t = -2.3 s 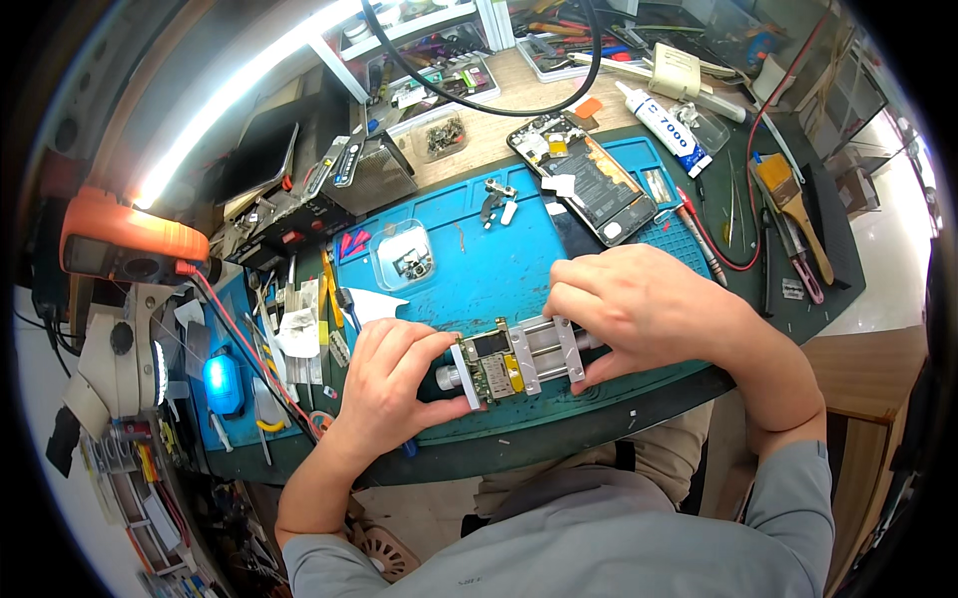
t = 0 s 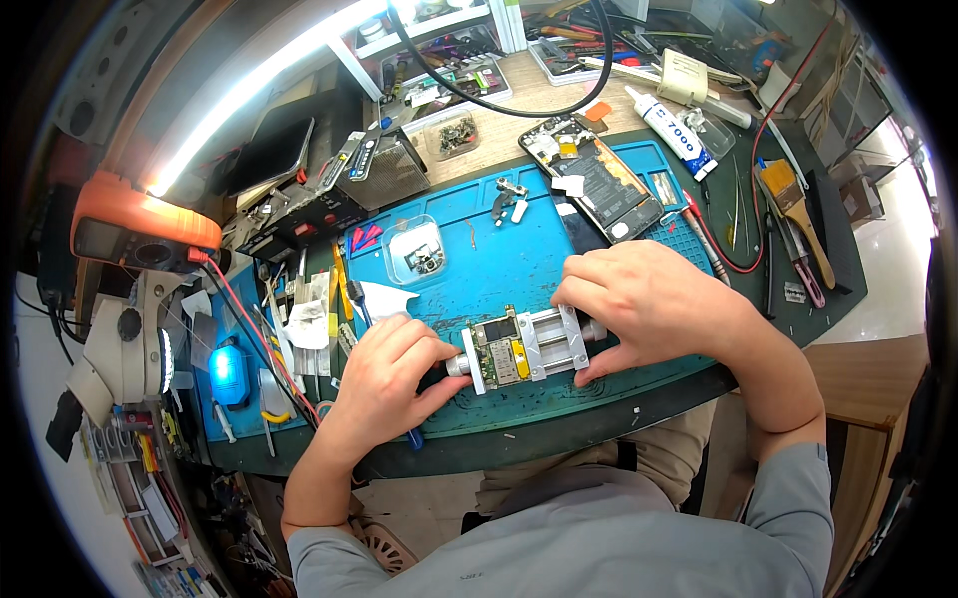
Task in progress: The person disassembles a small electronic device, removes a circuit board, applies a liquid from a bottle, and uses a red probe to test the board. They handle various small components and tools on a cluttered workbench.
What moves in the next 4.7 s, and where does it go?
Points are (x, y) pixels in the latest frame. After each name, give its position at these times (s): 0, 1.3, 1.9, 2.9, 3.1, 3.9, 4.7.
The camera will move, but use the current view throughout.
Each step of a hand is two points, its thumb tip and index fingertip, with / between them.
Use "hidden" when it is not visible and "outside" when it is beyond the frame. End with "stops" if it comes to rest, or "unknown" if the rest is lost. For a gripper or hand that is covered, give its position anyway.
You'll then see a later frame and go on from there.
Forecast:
left hand: (461, 381)/(447, 359) (336, 314)/(336, 281) (351, 317)/(344, 307) (348, 317)/(350, 295) (367, 300)/(370, 282) (401, 338)/(406, 319) (387, 339)/(395, 321)

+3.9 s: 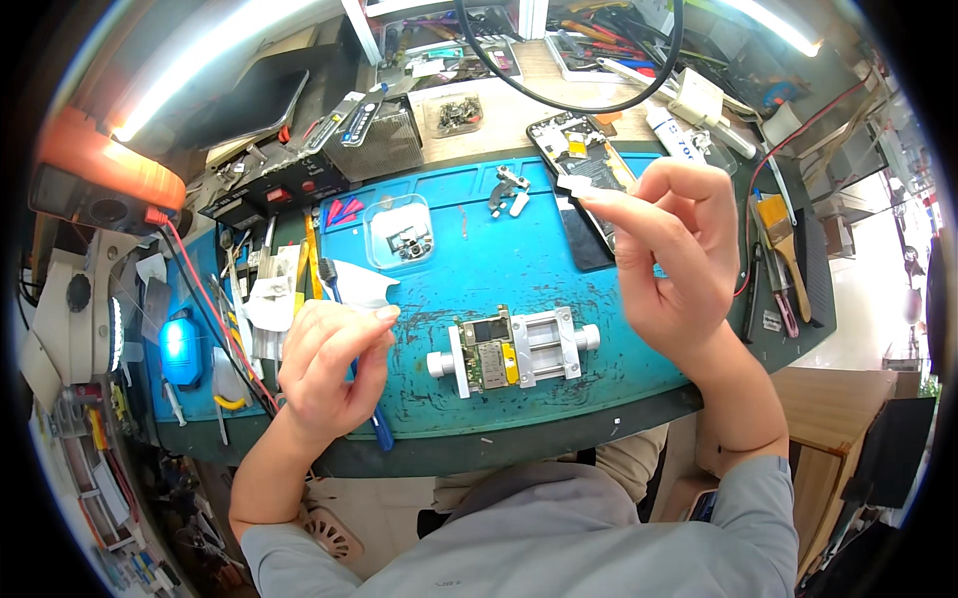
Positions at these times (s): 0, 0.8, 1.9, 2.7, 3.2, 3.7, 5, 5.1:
left hand: (379, 329)/(390, 311) (363, 330)/(376, 312) (439, 389)/(436, 348) (438, 378)/(427, 351) (438, 379)/(431, 353) (437, 378)/(431, 350) (379, 324)/(365, 300) (349, 315)/(348, 295)
right hand: (618, 223)/(590, 196) (654, 220)/(597, 201) (597, 225)/(578, 197) (509, 404)/(495, 305) (495, 395)/(483, 319) (493, 396)/(485, 315) (600, 188)/(569, 138) (590, 186)/(570, 140)

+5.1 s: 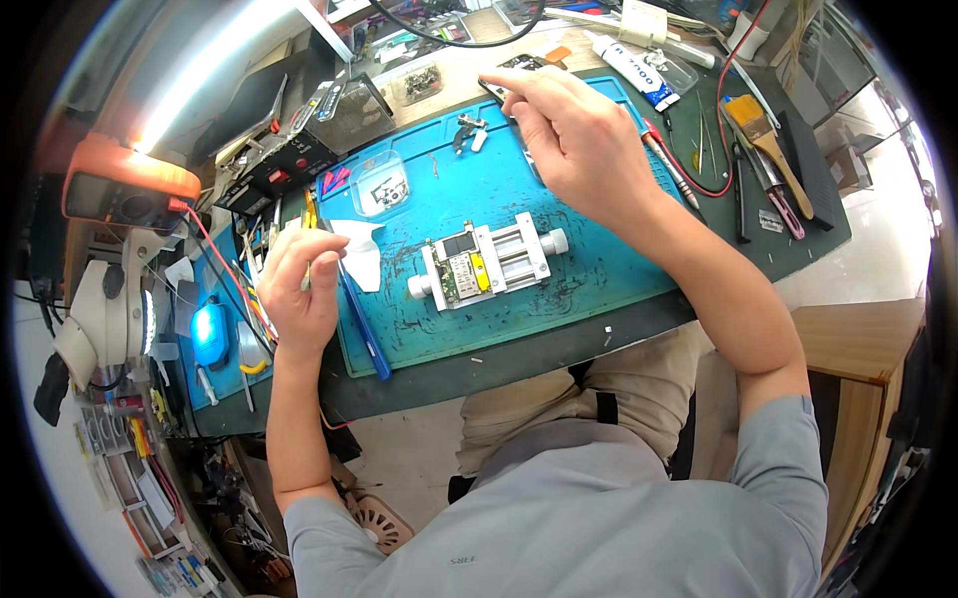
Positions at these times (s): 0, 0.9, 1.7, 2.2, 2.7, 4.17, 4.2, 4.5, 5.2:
small clear plastic parts box: (380, 184) (364, 214) (357, 186) (399, 173) (380, 176) stops
white wiping cloth: (359, 251) (360, 255) (360, 260) (322, 253) (219, 298) stops
small black phone component: hidden hidden hidden hidden hidden (383, 223) (383, 223) (382, 221) (405, 157)
left hand: (333, 249)/(338, 242) (355, 240)/(351, 231) (361, 229)/(358, 206) (335, 223)/(339, 208) (256, 242)/(265, 227) (354, 233)/(346, 227) (354, 233)/(347, 227) (354, 232)/(347, 226) (363, 234)/(356, 225)
right hand: (520, 103)/(489, 69) (508, 131)/(490, 112) (386, 196)/(358, 157) (410, 144)/(417, 134) (394, 231)/(414, 214) (384, 186)/(391, 175) (381, 178)/(388, 166) (389, 219)/(379, 205) (406, 150)/(416, 145)

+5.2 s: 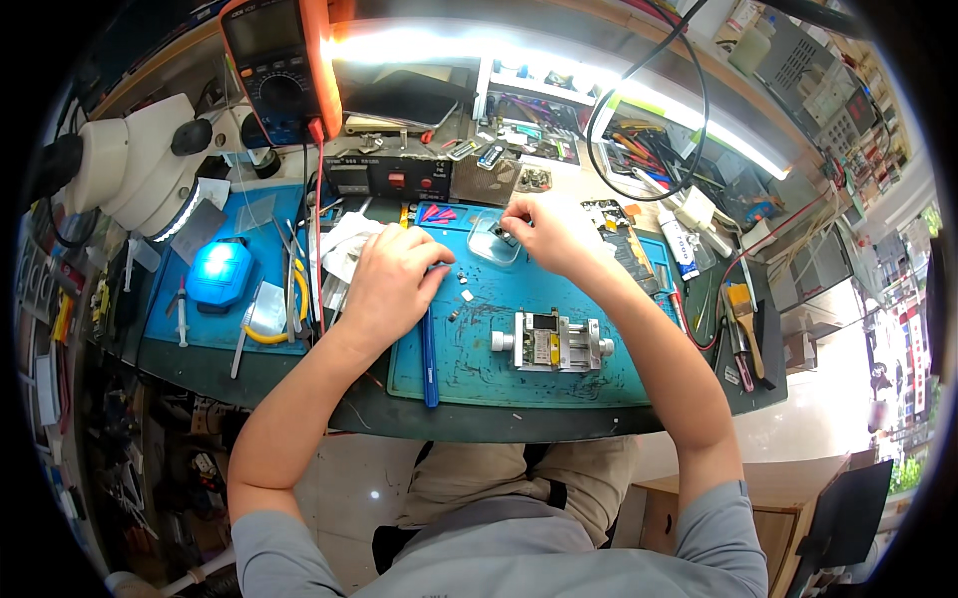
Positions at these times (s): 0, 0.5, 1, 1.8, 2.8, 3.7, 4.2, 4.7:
silver precision screwdriver: (680, 321) (680, 321) (680, 321) (680, 321) (680, 321) (680, 321) (691, 277) (528, 249)
left hand: (443, 273)/(443, 262) (457, 279)/(455, 271) (470, 227)/(474, 215) (428, 202)/(432, 192) (389, 177)/(388, 167) (374, 166)/(385, 131) (401, 176)/(403, 137) (414, 198)/(420, 163)
right hand: (505, 225)/(509, 224) (514, 218)/(515, 210) (479, 294)/(477, 284) (489, 260)/(487, 251) (480, 300)/(481, 293) (710, 269)/(708, 265) (684, 270)/(692, 251) (534, 245)/(532, 238)

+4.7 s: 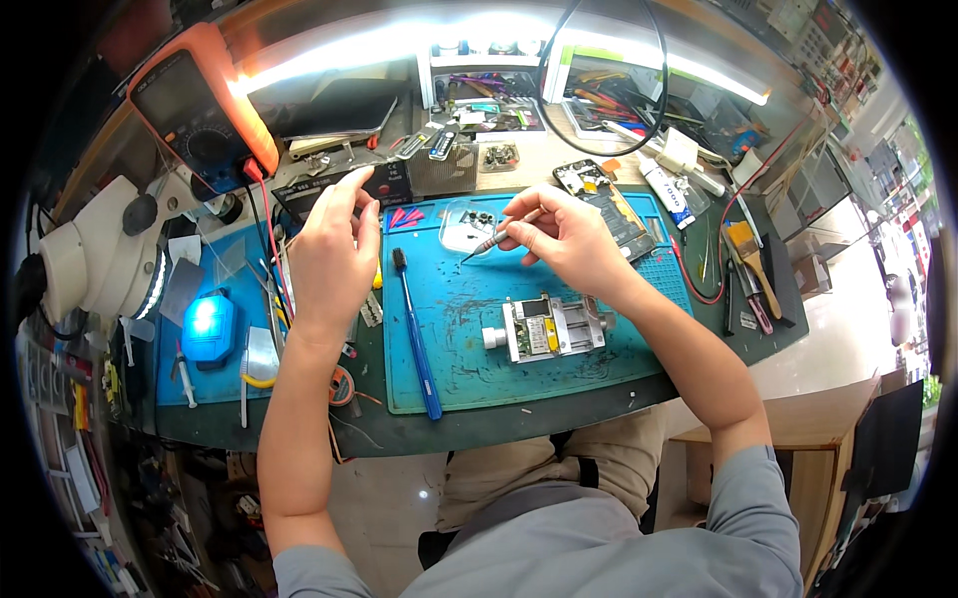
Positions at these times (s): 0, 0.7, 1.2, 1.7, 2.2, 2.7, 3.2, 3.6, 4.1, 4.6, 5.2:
silver precision screwdriver: (503, 233) (505, 229) (509, 236) (510, 237) (514, 239) (517, 240) (513, 244) (510, 248) (526, 240) (496, 250) (492, 254)
left hand: (372, 208)/(370, 171) (440, 263)/(441, 251) (414, 236)/(419, 222) (403, 239)/(412, 221) (398, 224)/(406, 218) (414, 242)/(417, 226) (409, 246)/(411, 232) (403, 242)/(404, 231) (402, 245)/(401, 236) (354, 214)/(352, 205) (364, 218)/(357, 208)
right hand: (509, 226)/(507, 219) (522, 217)/(519, 203) (521, 226)/(519, 215) (523, 227)/(520, 219) (527, 230)/(523, 220) (529, 233)/(527, 220) (523, 235)/(519, 224) (519, 243)/(520, 226) (535, 234)/(531, 220) (510, 250)/(504, 240) (509, 250)/(499, 242)

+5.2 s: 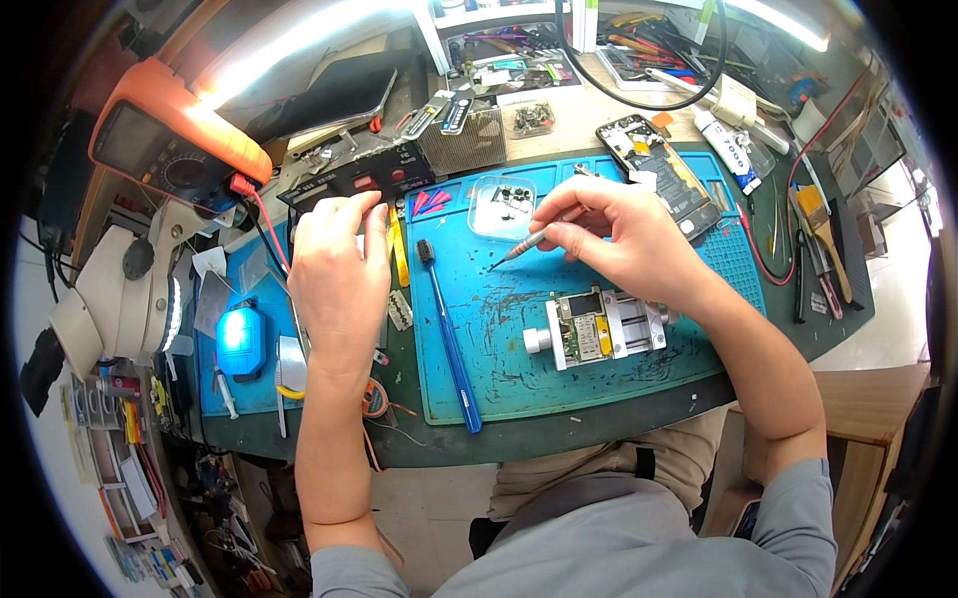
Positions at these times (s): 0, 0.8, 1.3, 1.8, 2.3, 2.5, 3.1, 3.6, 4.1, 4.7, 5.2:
silver precision screwdriver: (531, 241) (534, 217) (558, 183) (558, 196) (582, 174) (582, 171) (595, 165) stops
left hand: (381, 211)/(372, 201) (477, 276)/(466, 251) (462, 261)/(461, 255) (446, 256)/(446, 248) (459, 217)/(459, 210) (474, 203)/(470, 193) (440, 260)/(437, 247) (467, 217)/(464, 200) (462, 252)/(453, 245) (471, 214)/(468, 196) (455, 252)/(445, 244)
right hand: (551, 234)/(539, 224) (558, 210)/(545, 202) (586, 178)/(569, 169) (572, 193)/(563, 178) (597, 164)/(586, 152) (599, 161)/(589, 146) (615, 158)/(603, 142) stops

